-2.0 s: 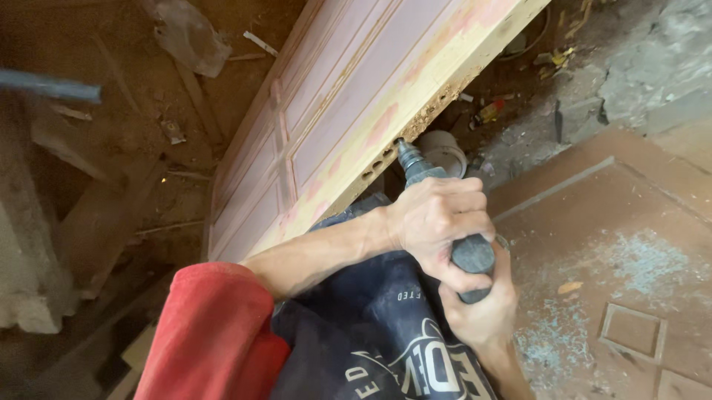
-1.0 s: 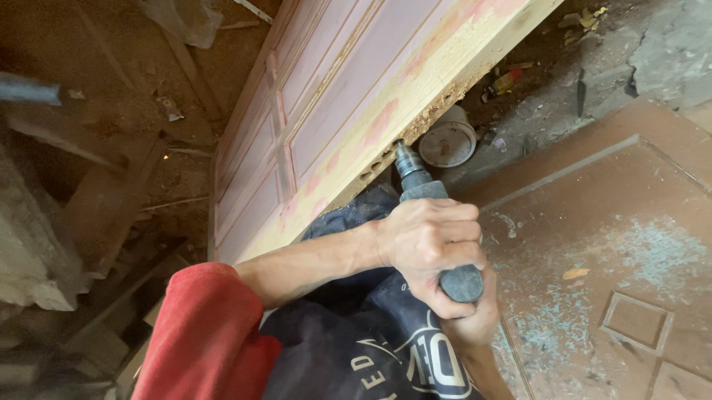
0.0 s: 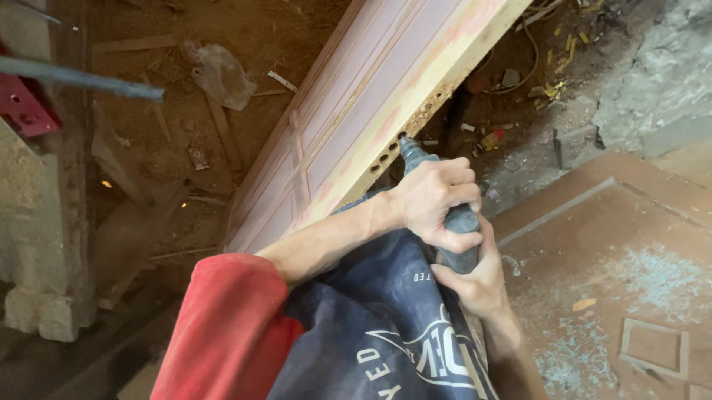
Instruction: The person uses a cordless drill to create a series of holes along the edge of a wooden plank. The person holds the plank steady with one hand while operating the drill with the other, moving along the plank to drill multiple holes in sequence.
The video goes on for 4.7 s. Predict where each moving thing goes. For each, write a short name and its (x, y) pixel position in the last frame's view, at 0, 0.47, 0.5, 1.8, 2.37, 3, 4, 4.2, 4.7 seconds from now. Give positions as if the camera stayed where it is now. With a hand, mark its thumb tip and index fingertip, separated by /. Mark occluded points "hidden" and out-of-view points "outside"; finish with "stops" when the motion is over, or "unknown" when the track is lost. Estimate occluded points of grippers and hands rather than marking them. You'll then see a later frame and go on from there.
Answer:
gray electric drill: (445, 204) (442, 200) (441, 200) (440, 194) (443, 197) (438, 192) (435, 190) (432, 199) (433, 198)
left hand: (473, 238)/(465, 211) (470, 238)/(461, 208) (470, 238)/(461, 208) (469, 239)/(458, 204) (470, 241)/(460, 207) (462, 236)/(454, 202) (456, 231)/(451, 199) stops
right hand: (436, 267)/(462, 212) (435, 277)/(455, 212) (435, 276)/(455, 211) (434, 251)/(467, 208) (434, 248)/(465, 211) (438, 246)/(467, 205) (436, 237)/(463, 195) (430, 247)/(464, 197) (434, 245)/(469, 197)

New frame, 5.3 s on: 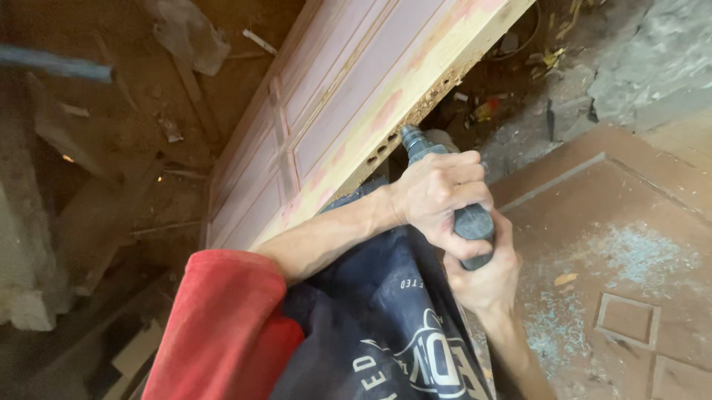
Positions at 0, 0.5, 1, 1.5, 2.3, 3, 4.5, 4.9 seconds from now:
gray electric drill: (452, 197) (458, 194) (456, 213) (450, 207) (450, 187) (519, 279) (526, 267) (517, 250)
left hand: (484, 246)/(473, 209) (492, 241)/(486, 204) (482, 249)/(479, 221) (480, 244)/(472, 215) (480, 237)/(470, 199) (560, 341)/(553, 303) (362, 158)/(347, 137) (528, 313)/(507, 313)
right hand: (453, 248)/(486, 209) (455, 241)/(489, 204) (450, 261)/(488, 218) (443, 254)/(478, 216) (446, 243)/(479, 203) (502, 329)/(539, 291) (510, 310)/(549, 272) (502, 303)/(543, 264)

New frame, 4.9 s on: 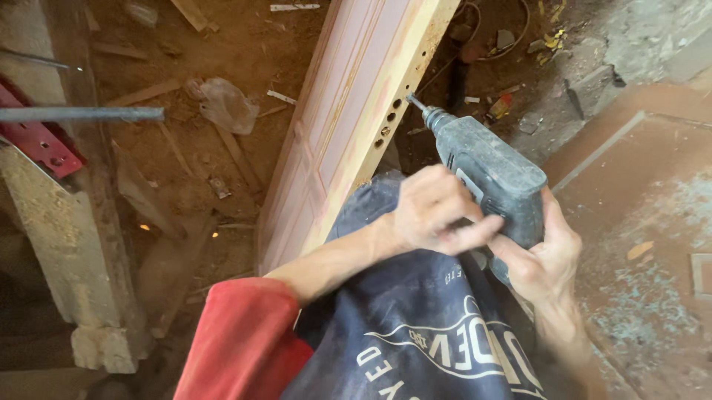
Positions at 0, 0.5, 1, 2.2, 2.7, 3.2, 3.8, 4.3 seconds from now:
gray electric drill: (492, 173) (478, 162) (488, 149) (488, 154) (493, 156) (467, 152) (461, 155) (454, 156)
left hand: (499, 216)/(473, 218) (519, 195)/(485, 200) (538, 163)/(516, 130) (535, 171)/(515, 144) (542, 174)/(523, 142) (503, 178)/(493, 141) (495, 178)/(481, 143) (487, 180)/(477, 144)
right hand: (491, 230)/(525, 182) (491, 231)/(524, 177) (504, 217)/(529, 174) (498, 223)/(518, 187) (498, 221)/(513, 204) (485, 219)/(508, 158) (473, 220)/(499, 175) (469, 225)/(498, 171)

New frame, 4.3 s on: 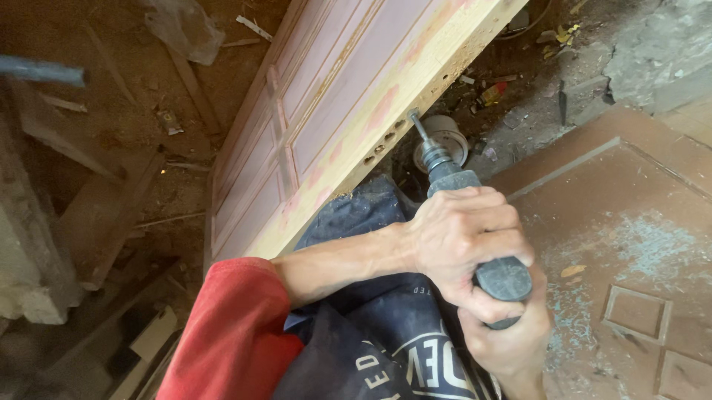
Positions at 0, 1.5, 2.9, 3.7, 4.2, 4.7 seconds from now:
gray electric drill: (477, 236) (451, 243) (459, 225) (464, 230) (464, 234) (468, 229)
left hand: (516, 306)/(516, 258) (471, 314)/(479, 270) (484, 290)/(486, 243) (494, 290)/(488, 251) (493, 291)/(485, 255) (500, 285)/(489, 249)
right hand: (470, 300)/(514, 255) (444, 290)/(491, 254) (464, 277)/(501, 226) (469, 283)/(508, 233) stops

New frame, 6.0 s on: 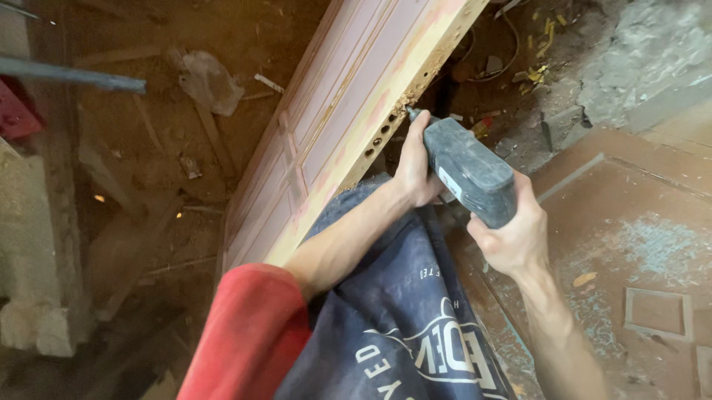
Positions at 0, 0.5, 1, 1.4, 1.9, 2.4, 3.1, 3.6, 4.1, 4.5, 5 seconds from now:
gray electric drill: (469, 172) (471, 169) (476, 168) (476, 176) (576, 256) (523, 240) (507, 206) (504, 203) (500, 202) (499, 202) (489, 192)
left hand: (424, 113)/(459, 129) (422, 111)/(458, 123) (425, 111)/(451, 121) (429, 119)/(460, 130) (434, 121)/(417, 83) (383, 94)/(379, 93) (543, 247)/(556, 202) (547, 244)/(546, 208) (543, 241)/(542, 208) (538, 242)/(535, 208) (525, 231)/(519, 204)
right hand: (478, 213)/(502, 168) (475, 213)/(495, 173) (475, 214)/(496, 174) (481, 228)/(509, 178) (549, 291)/(590, 263) (514, 284)/(548, 245) (492, 256)/(530, 208) (495, 255)/(530, 212) (490, 254)/(527, 210) (490, 255)/(527, 211) (480, 241)/(509, 198)

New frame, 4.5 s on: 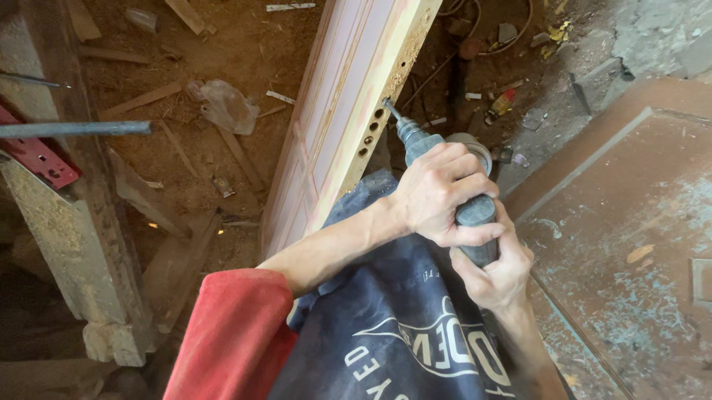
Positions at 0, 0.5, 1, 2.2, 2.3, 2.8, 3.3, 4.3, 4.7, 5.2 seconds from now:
gray electric drill: (456, 191) (447, 181) (434, 175) (427, 172) (428, 172) (424, 175) (428, 185) (424, 182) (425, 181) (418, 173)
left hand: (495, 231)/(487, 195) (482, 220)/(473, 192) (463, 209)/(452, 180) (457, 208)/(449, 175) (455, 208)/(449, 175) (443, 205)/(447, 174) (445, 205)/(445, 175) (448, 207)/(444, 182) (449, 208)/(443, 185) (444, 198)/(436, 176)
right hand: (460, 247)/(493, 197) (450, 234)/(477, 184) (439, 227)/(463, 184) (436, 223)/(460, 181) (436, 224)/(459, 182) (431, 219)/(456, 168) (432, 228)/(459, 173) (427, 229)/(453, 182) (432, 230)/(460, 180) (428, 221)/(452, 171)

